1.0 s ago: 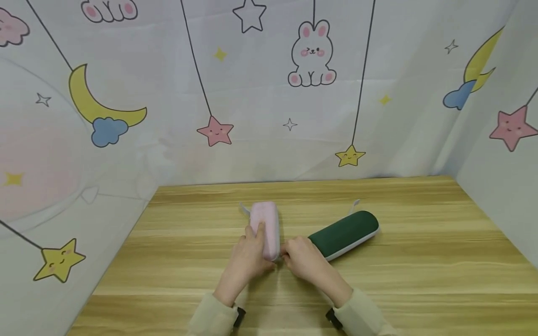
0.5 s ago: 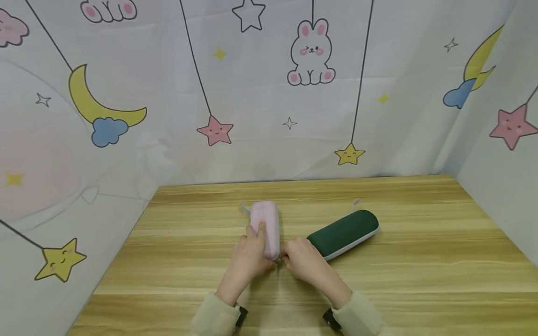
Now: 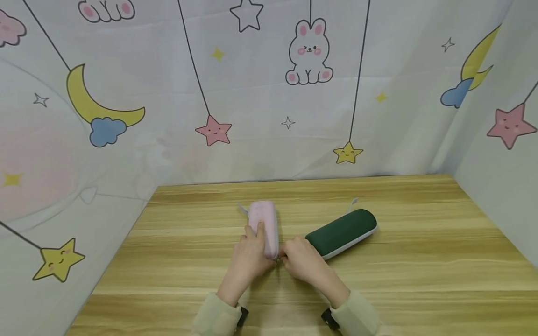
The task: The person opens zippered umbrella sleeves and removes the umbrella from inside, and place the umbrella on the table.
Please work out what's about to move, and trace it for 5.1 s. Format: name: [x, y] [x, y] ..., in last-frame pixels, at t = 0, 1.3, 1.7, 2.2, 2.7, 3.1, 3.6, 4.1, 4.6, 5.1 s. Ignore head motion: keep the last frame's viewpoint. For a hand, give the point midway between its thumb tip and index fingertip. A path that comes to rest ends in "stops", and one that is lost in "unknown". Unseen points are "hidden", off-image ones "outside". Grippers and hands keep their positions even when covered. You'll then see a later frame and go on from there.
left hand: [263, 241] [264, 238] [256, 237] [259, 225] [259, 227] [259, 227] [258, 228] stops

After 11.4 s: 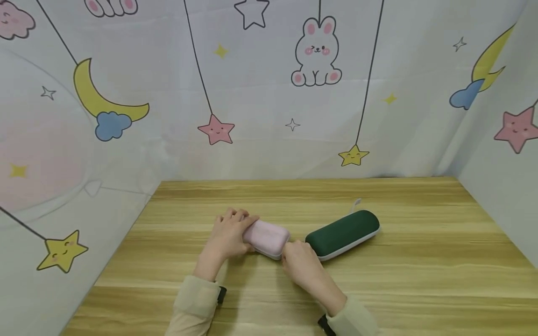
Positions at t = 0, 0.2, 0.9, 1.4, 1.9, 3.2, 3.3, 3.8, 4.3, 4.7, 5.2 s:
right hand: [283, 257] [283, 256] [284, 255] [286, 254] [285, 250] [283, 245] [283, 245] [282, 245] [279, 248] [278, 249] [274, 252]

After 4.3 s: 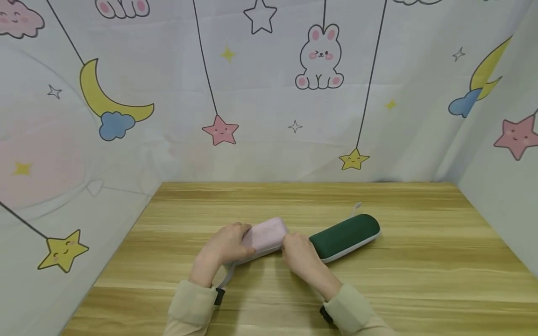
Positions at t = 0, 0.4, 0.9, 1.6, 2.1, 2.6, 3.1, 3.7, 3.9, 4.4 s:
right hand: [283, 248] [281, 249] [278, 252] [276, 253] [274, 254] [274, 254] [272, 255] [269, 258] stops

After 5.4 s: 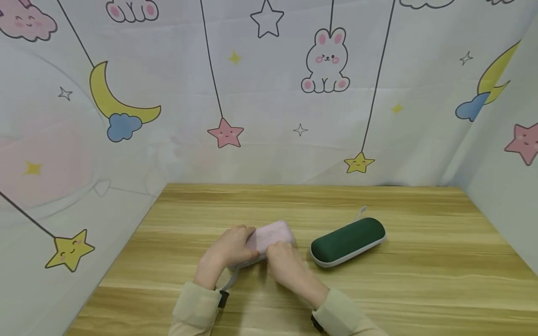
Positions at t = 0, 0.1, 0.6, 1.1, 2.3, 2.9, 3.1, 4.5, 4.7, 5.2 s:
pink zippered umbrella case: [261, 244] [262, 244] [261, 243] [261, 244] [262, 244] [262, 244] [261, 244] [271, 238] stops
left hand: [253, 239] [253, 239] [253, 239] [251, 238] [257, 239] [260, 239] [260, 240] [263, 235] stops
right hand: [269, 261] [268, 262] [263, 265] [261, 266] [262, 262] [268, 256] [270, 253] [279, 230] stops

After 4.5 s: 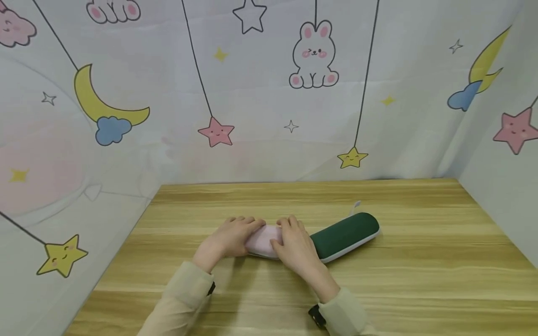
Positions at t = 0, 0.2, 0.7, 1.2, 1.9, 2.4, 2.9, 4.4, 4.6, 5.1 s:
pink zippered umbrella case: [261, 239] [261, 239] [259, 239] [257, 235] [255, 234] [254, 235] [253, 235] [250, 234] [249, 235] [246, 235]
left hand: [254, 236] [253, 234] [252, 232] [252, 229] [255, 229] [267, 226] [264, 228] [243, 223] [239, 221] [232, 221]
right hand: [269, 231] [269, 233] [270, 234] [268, 236] [264, 244] [264, 243] [269, 248] [266, 248] [265, 246] [259, 236]

